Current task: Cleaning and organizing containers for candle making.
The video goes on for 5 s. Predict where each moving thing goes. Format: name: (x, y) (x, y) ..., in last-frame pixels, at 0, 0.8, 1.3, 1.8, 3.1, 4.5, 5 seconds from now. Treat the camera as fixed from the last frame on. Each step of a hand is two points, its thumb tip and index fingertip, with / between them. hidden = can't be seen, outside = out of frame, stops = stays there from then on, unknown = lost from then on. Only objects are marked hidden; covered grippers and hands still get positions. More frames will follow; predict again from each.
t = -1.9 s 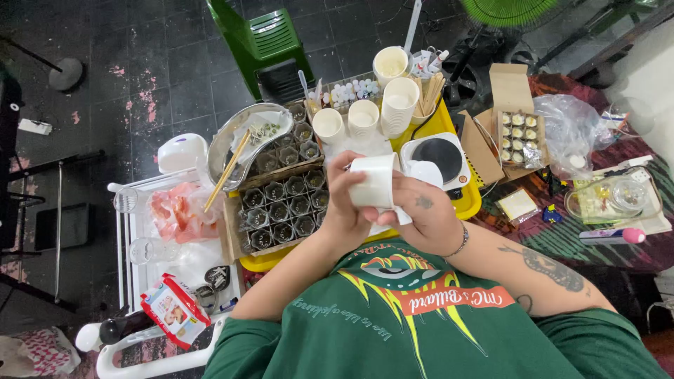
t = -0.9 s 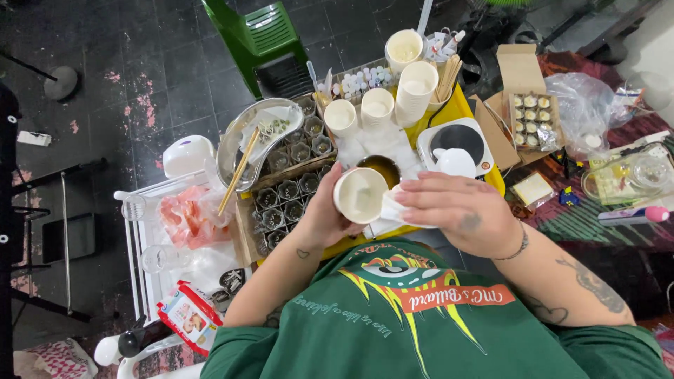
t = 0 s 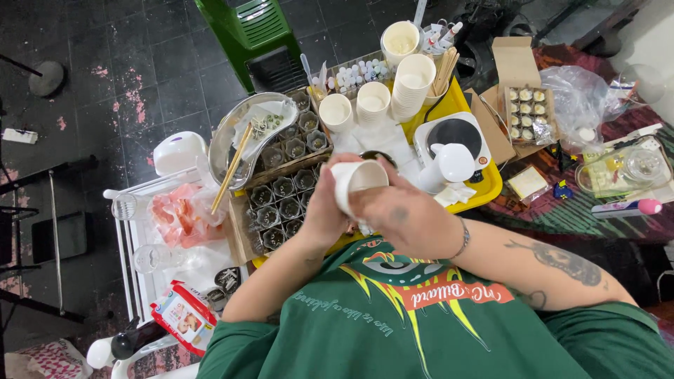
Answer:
white paper cup: (358, 187) (390, 205) (438, 225) (439, 184) (476, 171) (344, 99) (344, 99)
white paper cup: (373, 99) (373, 99) (373, 99) (373, 99) (373, 99) (373, 99) (374, 118)
white cleaning wipe: (364, 225) (405, 215) (436, 187) (444, 158) (428, 149) (515, 166) (466, 139)
left hand: (321, 165)/(358, 164) (366, 173)/(402, 203) (419, 249)/(405, 222) (435, 208)/(432, 209) (456, 203)/(473, 205) (376, 112)/(373, 111) (393, 126)/(382, 103)
right hand: (369, 219)/(355, 202) (428, 226)/(410, 224) (444, 203)/(440, 188) (460, 187)/(458, 176) (463, 140)/(439, 139) (520, 155)/(514, 144) (449, 188)/(457, 123)

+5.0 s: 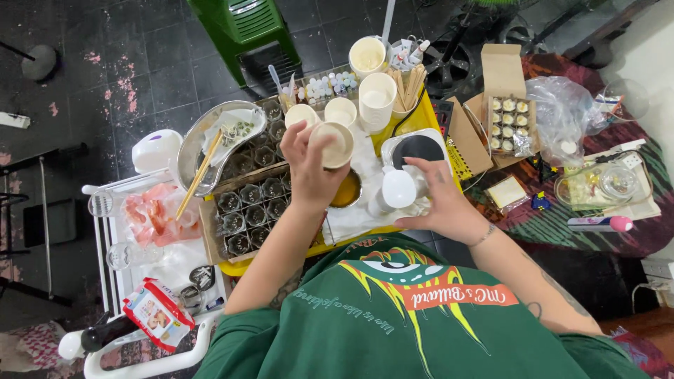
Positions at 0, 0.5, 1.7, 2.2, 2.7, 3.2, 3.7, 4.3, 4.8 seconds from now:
white paper cup: (332, 145) (370, 154) (363, 191) (340, 201) (347, 195) (352, 210) (350, 215) (346, 216) (351, 202)
white cleaning wipe: (417, 177) (397, 168) hidden hidden hidden hidden hidden hidden hidden
left hand: (346, 158)/(332, 136) (364, 164)/(364, 131) (363, 199)/(363, 166) (357, 227)/(330, 182) (331, 192)/(341, 168) (318, 189)/(356, 191) (316, 189)/(357, 191) (305, 206)/(354, 184) (355, 244)/(334, 185)
right hand: (398, 224)/(408, 159) (370, 213)/(379, 178) (386, 200)/(378, 197) (372, 220)/(357, 212) (360, 236)/(349, 222) (372, 228)/(353, 229) (360, 245)/(342, 243) (360, 244)/(347, 245) (353, 237)/(356, 219)

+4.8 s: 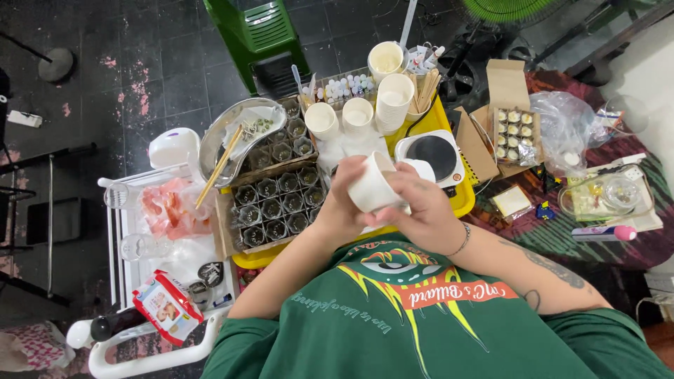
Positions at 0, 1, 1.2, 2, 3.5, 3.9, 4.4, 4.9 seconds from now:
white paper cup: (375, 184) (342, 215) (342, 195) (356, 181) (321, 119) stops
white paper cup: (357, 114) (357, 114) (357, 114) (357, 114) (357, 114) (366, 104) (371, 136) (417, 130)
white cleaning wipe: hidden (349, 221) (363, 218) (355, 194) (505, 188) (495, 188) (447, 155) (421, 154)
left hand: (378, 225)/(359, 167) (328, 187)/(357, 191) (336, 207)/(339, 172) (358, 209)/(358, 197) (355, 130)/(366, 113) (363, 129)/(363, 126) (374, 165)/(372, 158) (396, 160)/(412, 132)
right hand: (378, 216)/(382, 198) (361, 245)/(354, 236) (366, 231)/(358, 222) (363, 212)/(351, 199) (511, 193)/(509, 182) (500, 193)/(494, 183) (426, 218)/(431, 156) (397, 203)/(405, 163)

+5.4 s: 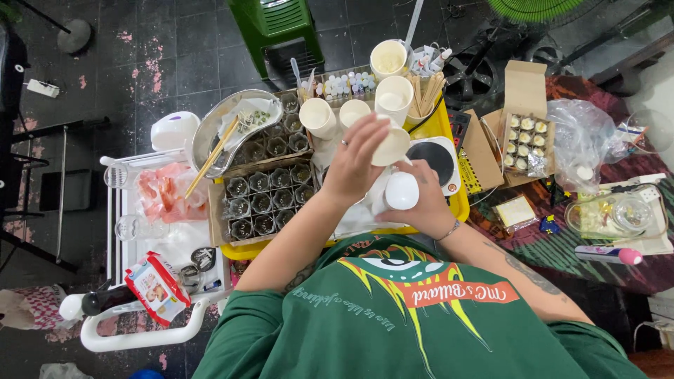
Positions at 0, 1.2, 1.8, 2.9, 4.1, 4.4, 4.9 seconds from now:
white paper cup: (386, 145) (357, 217) (355, 219) (356, 230) (373, 207) (385, 223) (307, 118)
white cleaning wipe: (405, 161) (389, 229) (384, 232) hidden (373, 231) (404, 203) (428, 198)
left hand: (388, 160)/(387, 128) (376, 250)/(358, 209) (366, 242)/(353, 199) (315, 194)/(370, 206) (370, 244)/(370, 231) (380, 257)/(375, 253) (322, 143)/(320, 142)
right hand: (381, 218)/(397, 162) (396, 235)/(376, 227) (390, 246)/(370, 228) (376, 248)/(352, 252) (396, 244)/(383, 241) (410, 225)/(398, 195) (445, 205)/(446, 184)

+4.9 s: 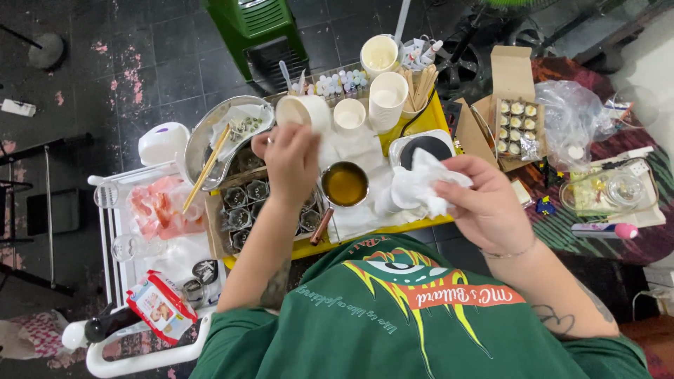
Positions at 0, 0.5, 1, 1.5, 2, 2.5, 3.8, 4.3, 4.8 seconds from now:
white paper cup: (349, 115) (349, 115) (351, 111) (364, 139) (389, 137) (385, 142) (361, 209) (352, 203) (348, 214)
white cleaning wipe: (427, 183) (489, 209) (472, 210) (431, 164) (408, 165) (409, 161) hidden hidden hidden
left hand: (317, 138)/(314, 137) (344, 128)/(336, 110) (355, 131)/(353, 130) (371, 166)/(368, 160) (381, 163)/(396, 138) (384, 162)/(390, 133) (383, 230)/(359, 197) (336, 180)/(352, 173) (318, 179)/(351, 180)
right hand: (444, 188)/(442, 168) (498, 213)/(504, 203) (477, 215)/(482, 204) (404, 220)/(416, 162) (371, 204)/(388, 169) (371, 206)/(387, 164) (385, 224)/(370, 219) (368, 229)/(355, 218) (369, 229)/(346, 227)

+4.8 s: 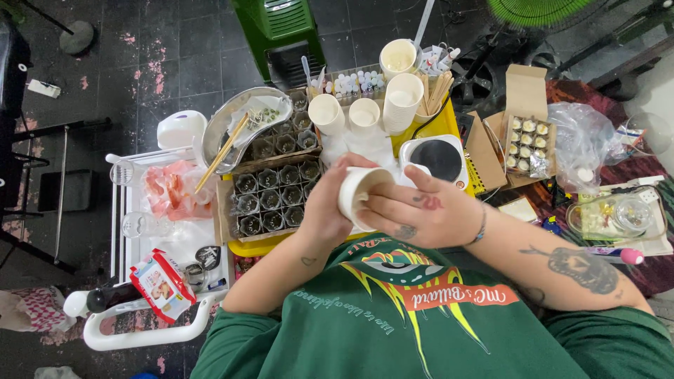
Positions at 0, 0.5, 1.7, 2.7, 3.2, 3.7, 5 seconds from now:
white paper cup: (364, 197) (375, 192) (379, 190) (401, 174) (427, 225) (340, 128) (333, 111)
white cleaning wipe: hidden (378, 223) (402, 215) (392, 198) (397, 194) (447, 217) (483, 219)
left hand: (338, 164)/(368, 169) (359, 199)/(372, 164) (389, 218)/(366, 164) (392, 209)/(397, 198) (407, 243)/(423, 255) (347, 160)/(354, 156) (378, 131)/(374, 128)
right hand: (382, 216)/(362, 209) (392, 219)/(383, 214) (408, 216)/(390, 209) (413, 219)/(391, 209) (441, 186)/(410, 187) (463, 222)/(449, 207) (495, 221)/(489, 215)

